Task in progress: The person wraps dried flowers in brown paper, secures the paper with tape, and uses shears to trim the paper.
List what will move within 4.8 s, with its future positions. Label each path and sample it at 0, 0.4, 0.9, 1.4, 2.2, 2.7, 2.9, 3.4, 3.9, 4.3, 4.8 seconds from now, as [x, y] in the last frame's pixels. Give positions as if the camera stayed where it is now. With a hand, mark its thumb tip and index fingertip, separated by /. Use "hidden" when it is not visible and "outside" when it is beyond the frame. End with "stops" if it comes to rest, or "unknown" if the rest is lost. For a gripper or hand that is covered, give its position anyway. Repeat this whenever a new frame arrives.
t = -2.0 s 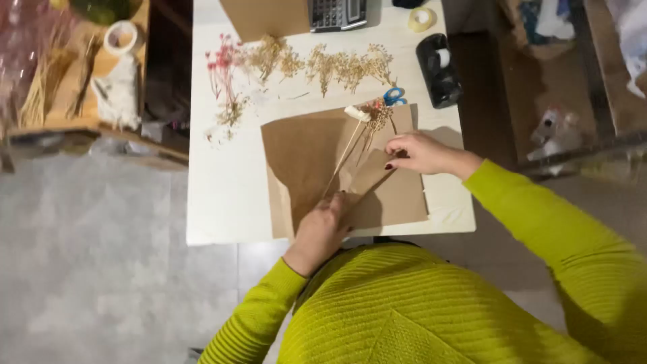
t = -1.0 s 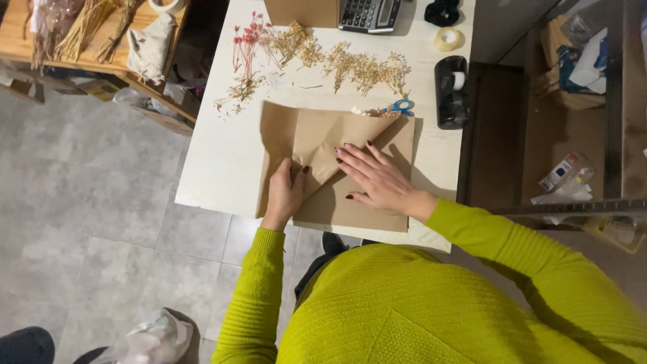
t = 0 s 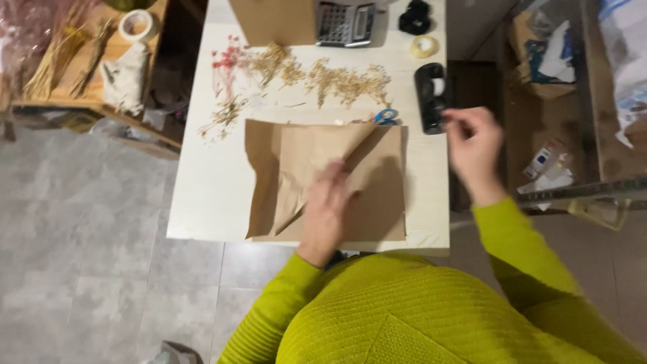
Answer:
brown wrapping paper sheet: [305, 165] [303, 167] [303, 167] [303, 167] [305, 164] [295, 162] [295, 164] [299, 180] [302, 181] [300, 176] [299, 164]
left hand: [347, 192]/[335, 162] [427, 136]/[430, 119] [429, 133]/[443, 116] [431, 133]/[444, 120] [349, 191]/[348, 167] [276, 204]/[270, 213] [273, 203]/[268, 209] [315, 226]/[287, 203] [323, 230]/[290, 204] [322, 230]/[287, 203] [304, 215]/[293, 204]
right hand: [451, 120]/[448, 113] [441, 114]/[443, 116] [442, 132]/[443, 133] [446, 130]/[449, 134] [422, 126]/[415, 111] [327, 220]/[304, 190] [311, 219]/[292, 183] [297, 173]/[282, 161] [286, 176]/[283, 167] [275, 170]/[283, 159] [341, 205]/[349, 204]

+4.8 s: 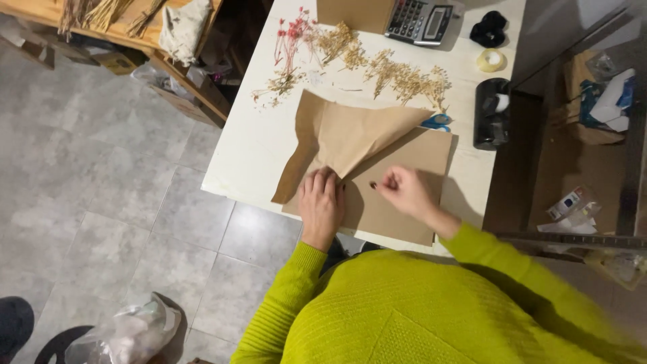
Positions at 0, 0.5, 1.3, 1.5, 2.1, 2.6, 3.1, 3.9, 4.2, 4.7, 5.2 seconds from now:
brown wrapping paper sheet: [342, 139] [339, 141] [338, 149] [334, 147] [355, 166] [348, 157] [351, 155] stops
left hand: [342, 187]/[334, 173] [305, 153]/[294, 151] [371, 193]/[375, 170] [362, 183]/[364, 160] [339, 205]/[352, 187] [332, 196]/[345, 180] [347, 198]/[355, 176] [339, 186]/[342, 180] [334, 183]/[335, 177] [349, 180]/[351, 169] [336, 162]/[336, 153]
right hand: [377, 186]/[386, 187] [382, 186]/[385, 176] [395, 161]/[394, 152] [388, 162]/[374, 150] [387, 178]/[379, 172] [382, 185]/[373, 173] [383, 180]/[376, 173] [379, 172]/[377, 172] [375, 162]/[372, 161] [372, 152]/[371, 148] [371, 174]/[362, 166]

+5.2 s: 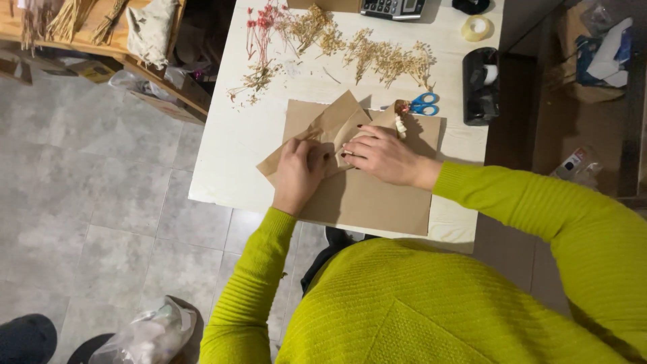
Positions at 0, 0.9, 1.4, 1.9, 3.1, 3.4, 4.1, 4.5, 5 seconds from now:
brown wrapping paper sheet: [337, 142] [333, 141] [336, 137] [331, 133] [345, 75] [353, 104] [382, 108] [379, 101] [409, 111]
dried flower bunch with white daisy: [400, 117] [396, 109] hidden hidden [365, 0] [332, 21] [382, 24] [382, 14] [412, 32]
left hand: [320, 156]/[318, 148] [329, 171]/[331, 164] [313, 160]/[315, 154] [325, 166]/[322, 152] [333, 140]/[336, 127] [362, 149]/[369, 136] [408, 169]/[410, 134] [411, 176]/[415, 148] [392, 181]/[395, 168]
right hand: [357, 165]/[347, 158] [357, 158]/[349, 152] [351, 161]/[342, 156] [341, 150]/[334, 146] [346, 140]/[344, 125] [385, 144]/[384, 105] [403, 153]/[403, 143] [397, 143]/[399, 134] [423, 157]/[397, 106]

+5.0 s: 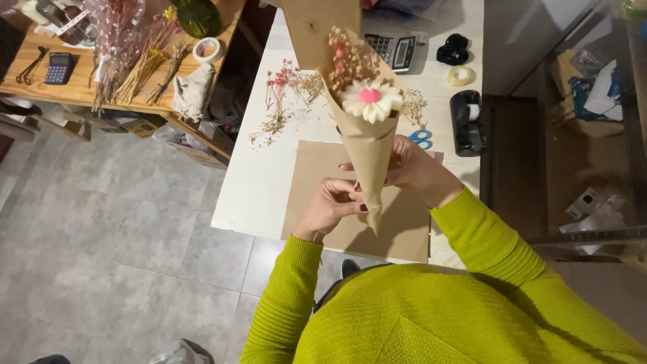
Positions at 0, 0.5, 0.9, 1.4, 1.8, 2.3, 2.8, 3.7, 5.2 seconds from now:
brown wrapping paper sheet: [368, 147] [383, 109] [402, 85] [409, 73] [413, 75] [421, 72] [412, 82] [365, 105] [369, 98]
dried flower bunch with white daisy: [363, 86] [398, 46] [433, 23] [446, 7] [450, 6] [469, 1] [441, 5] [355, 35] [347, 41]
left hand: [363, 208]/[364, 197] [355, 184]/[356, 171] [358, 181]/[353, 173] [357, 190]/[356, 170] [383, 191]/[394, 171] [379, 194]/[388, 180] [369, 184]/[373, 170] [381, 183]/[373, 172] [408, 140]/[414, 155]
right hand: [374, 183]/[352, 143] [379, 152]/[373, 132] [389, 134]/[397, 101] [401, 118]/[410, 103] [405, 124]/[412, 103] [409, 124]/[418, 100] [402, 130]/[406, 102] [379, 164]/[384, 145] [410, 187]/[415, 170]

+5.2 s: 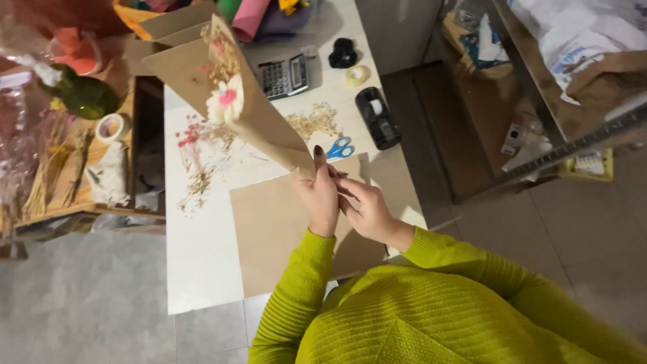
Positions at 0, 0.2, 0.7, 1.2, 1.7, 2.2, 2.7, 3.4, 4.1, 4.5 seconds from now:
brown wrapping paper sheet: [268, 129] [311, 126] [374, 89] [387, 91] [387, 92] [390, 89] [383, 102] [345, 84] [206, 147] [204, 154]
dried flower bunch with white daisy: [224, 86] [290, 80] [387, 36] [409, 38] [406, 42] [413, 40] [402, 45] [279, 77] [144, 112] [143, 123]
left hand: [321, 153]/[332, 165] [339, 142]/[341, 141] [372, 132]/[368, 134] [380, 129]/[373, 134] [389, 133]/[375, 135] [389, 133]/[376, 133] [387, 171]/[384, 178] [349, 162]/[348, 166] [294, 145]/[303, 157] [285, 143]/[303, 160]
right hand: [337, 196]/[335, 180] [376, 177]/[370, 170] [386, 131]/[386, 133] [396, 145]/[398, 147] [393, 146]/[393, 149] [406, 141]/[405, 139] [406, 120]/[364, 72] [316, 118]/[331, 77] [326, 188]/[332, 171] [326, 176]/[330, 175]

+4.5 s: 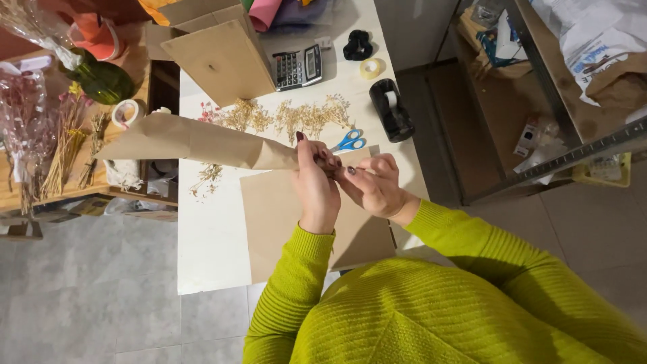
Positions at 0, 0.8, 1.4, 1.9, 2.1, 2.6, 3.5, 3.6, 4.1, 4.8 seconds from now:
brown wrapping paper sheet: [220, 145] [235, 190] [230, 180] [232, 180] [230, 176] [232, 175] [231, 170] [226, 168] [228, 173] [233, 142]
left hand: [301, 138]/[318, 155] [337, 170]/[333, 159] [340, 169]/[334, 160] [341, 172]/[337, 162] [343, 173]/[337, 163] [346, 173]/[341, 164] [343, 180]/[342, 173] [335, 167]/[334, 159] [336, 155]/[333, 150] [339, 152]/[337, 149]
right hand: [341, 173]/[346, 172] [353, 166]/[378, 106] [357, 166]/[357, 168] [357, 172]/[364, 157] [364, 164]/[368, 125] [354, 157]/[358, 152] [352, 173]/[353, 186] [341, 177]/[341, 190] [345, 169]/[348, 170] [353, 160]/[357, 152]

